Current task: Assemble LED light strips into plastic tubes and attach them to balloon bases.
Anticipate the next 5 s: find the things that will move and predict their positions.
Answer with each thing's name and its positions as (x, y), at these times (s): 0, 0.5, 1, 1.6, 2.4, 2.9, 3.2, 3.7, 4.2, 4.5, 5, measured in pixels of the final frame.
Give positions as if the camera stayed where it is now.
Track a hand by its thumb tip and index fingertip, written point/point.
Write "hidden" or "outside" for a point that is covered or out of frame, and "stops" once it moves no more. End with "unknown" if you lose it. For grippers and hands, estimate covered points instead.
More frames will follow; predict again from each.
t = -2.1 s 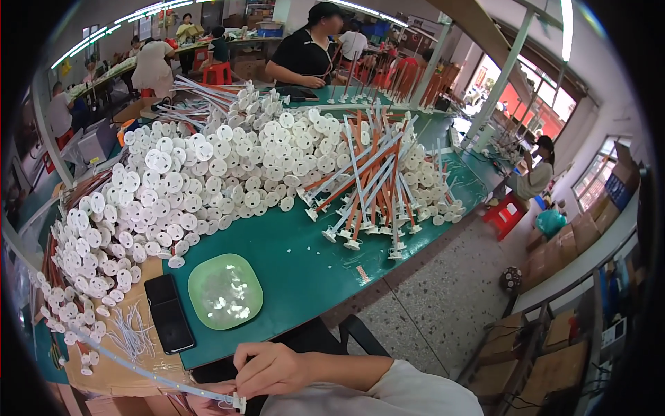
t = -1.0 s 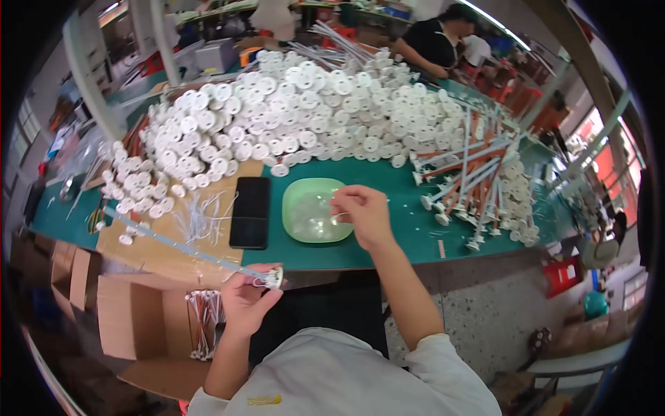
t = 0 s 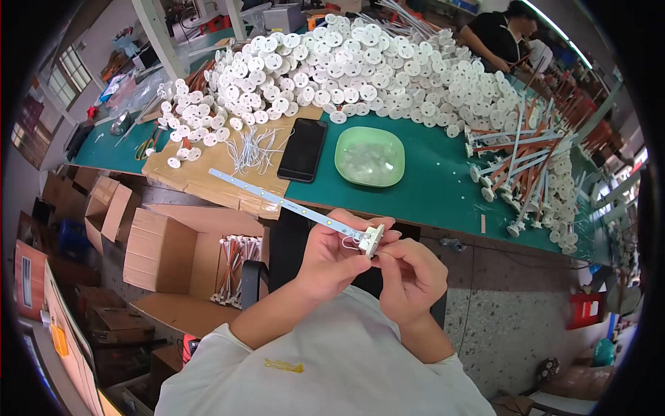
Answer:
LED strip with round white base: (301, 211) (294, 217) (296, 226) (292, 229) (284, 232) (302, 230) (301, 237) (303, 231) (298, 232) (279, 228) (134, 110)
left hand: (364, 260)/(365, 225) (361, 270)/(354, 236) (358, 278)/(350, 243) (360, 284)/(351, 251) (358, 290)/(354, 254) (364, 280)/(359, 244) (361, 290)/(357, 251) (361, 266)/(353, 238) (362, 263)/(353, 238) (356, 254)/(344, 229) (173, 107)/(172, 96)
right hand: (384, 252)/(387, 249) (381, 260)/(381, 257) (376, 267)/(379, 264) (379, 270)/(382, 268) (374, 273)/(375, 275) (376, 267)/(380, 263) (379, 271)/(382, 270) (371, 259)/(375, 255) (368, 256)/(370, 252) (363, 244)/(362, 241) (423, 209)/(421, 209)

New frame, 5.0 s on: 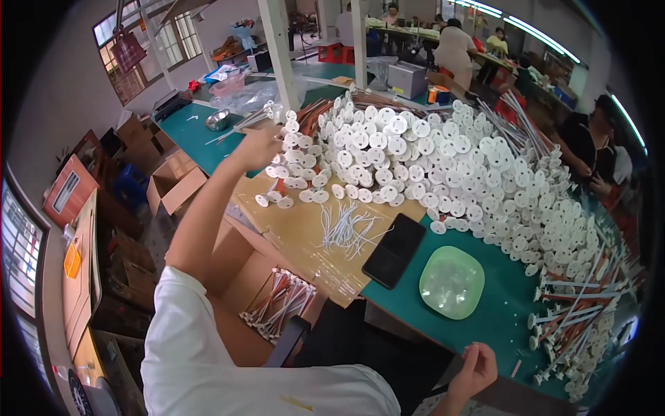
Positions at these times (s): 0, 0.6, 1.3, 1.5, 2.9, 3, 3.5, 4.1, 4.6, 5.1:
LED strip with round white base: hidden hidden hidden hidden (388, 270) (368, 208) (403, 183) (408, 195) (360, 285) (366, 311)
left hand: (283, 144)/(284, 130) (303, 107)/(296, 105) (316, 110)/(306, 109) (314, 148)/(313, 152) (398, 319)/(401, 313) (399, 287)/(401, 276) (402, 271)/(409, 266) (407, 263)/(413, 262) (344, 311)/(385, 316) (333, 316)/(367, 335)
right hand: (475, 347)/(473, 346) (485, 368)/(488, 368) (550, 348)/(555, 345) (548, 342)/(553, 338) (420, 334)/(427, 322) (436, 301)/(443, 290) (441, 286)/(442, 284) (455, 268)/(454, 281) (373, 374)/(381, 360) (335, 396)/(369, 370)

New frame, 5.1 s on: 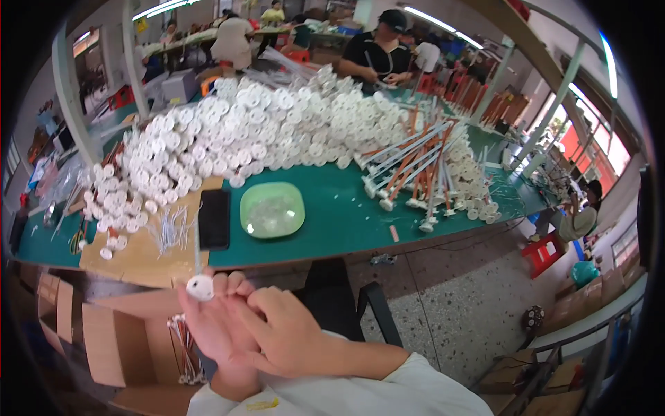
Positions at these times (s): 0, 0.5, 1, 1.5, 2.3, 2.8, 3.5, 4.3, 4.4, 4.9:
LED strip with round white base: (197, 255) (215, 246) (213, 234) (221, 240) (219, 240) (230, 293) (219, 287) (227, 296) (223, 294) (113, 216)
left hand: (182, 278)/(210, 272) (208, 266)/(233, 255) (219, 267)/(258, 262) (216, 277)/(257, 268) (216, 278)/(254, 267) (260, 290)/(284, 267) (290, 297)/(295, 286) (266, 296)/(285, 290) (268, 293)/(284, 287) (157, 188)/(153, 187)
right hand: (243, 347)/(239, 302) (288, 320)/(292, 312) (283, 314)/(277, 303) (287, 321)/(283, 313) (295, 306)/(298, 303) (310, 296)/(311, 294) (304, 304)/(303, 301) (292, 305)/(290, 301) (289, 302)/(288, 298) (319, 239)/(317, 237)

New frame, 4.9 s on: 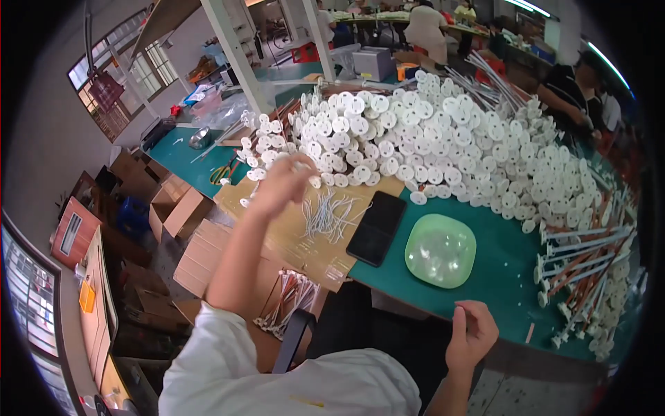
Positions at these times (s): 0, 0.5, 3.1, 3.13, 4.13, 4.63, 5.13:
LED strip with round white base: (255, 187) (224, 139) hidden hidden hidden hidden hidden
LED strip with round white base: hidden hidden hidden (630, 184) (385, 266) (354, 129) (386, 137)
left hand: (315, 177)/(311, 172) (261, 128)/(253, 139) (454, 345)/(460, 335) (451, 344)/(459, 332) (376, 361)/(398, 348) (438, 197)/(440, 188) (454, 212)/(457, 206)
right hand: (460, 311)/(460, 308) (471, 323)/(474, 323) unknown

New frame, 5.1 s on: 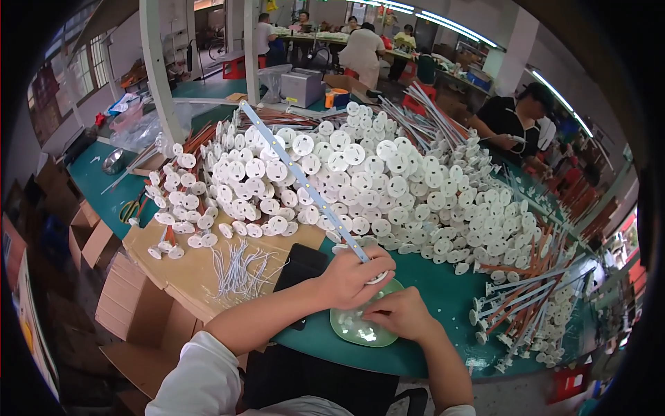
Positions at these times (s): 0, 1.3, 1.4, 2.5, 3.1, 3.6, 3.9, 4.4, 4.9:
LED strip with round white base: (310, 189) (346, 210) (353, 209) (311, 208) (331, 247) (339, 247) (342, 249) (334, 244) (220, 118)
left hand: (385, 275)/(389, 269) (389, 286)/(392, 284) (389, 289)/(391, 289) (392, 294)/(401, 272) (390, 290)/(409, 265) (384, 297)/(399, 271) (383, 297)/(398, 272) (383, 295)/(397, 273) (259, 185)/(269, 170)
right hand: (370, 318)/(369, 312) (402, 293)/(407, 285) (402, 296)/(405, 291) (410, 291)/(411, 290) (410, 288)/(414, 290) (406, 290)/(410, 289) (401, 291)/(405, 289) (397, 289)/(398, 286) (417, 271)/(418, 267)

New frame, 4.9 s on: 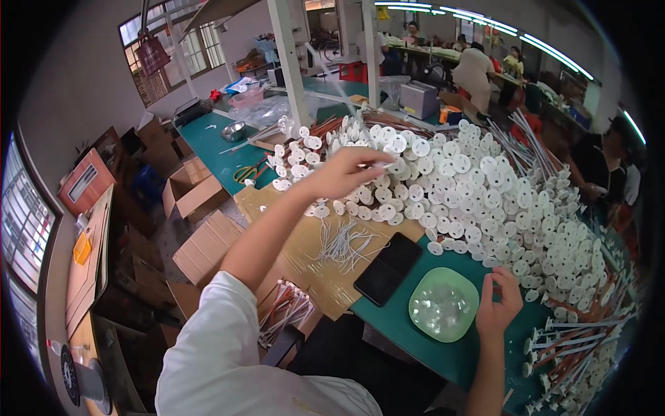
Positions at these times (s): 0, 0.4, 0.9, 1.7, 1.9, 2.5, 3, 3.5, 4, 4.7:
LED strip with round white base: (353, 112) (273, 136) hidden hidden hidden hidden hidden hidden hidden hidden
LED strip with round white base: hidden hidden (570, 321) (572, 332) (573, 329) (617, 286) (482, 202) (488, 225) (486, 228) (470, 227)
left hand: (378, 173)/(388, 164) (281, 159)/(288, 160) (309, 140)/(314, 124) (461, 292)/(458, 290) (456, 295)/(453, 293) (458, 299)/(458, 293) (461, 279)/(475, 269) (460, 279)/(473, 280) (459, 284)/(470, 283) (455, 268)/(475, 250)
right hand: (490, 279)/(492, 275) (491, 284)/(490, 283) (526, 334)/(530, 333) (528, 343)/(542, 341) (532, 333)/(542, 331) (580, 298)/(592, 296) (465, 278)/(472, 265) (467, 286)/(473, 274) (465, 289)/(472, 280) (478, 281)/(486, 275)

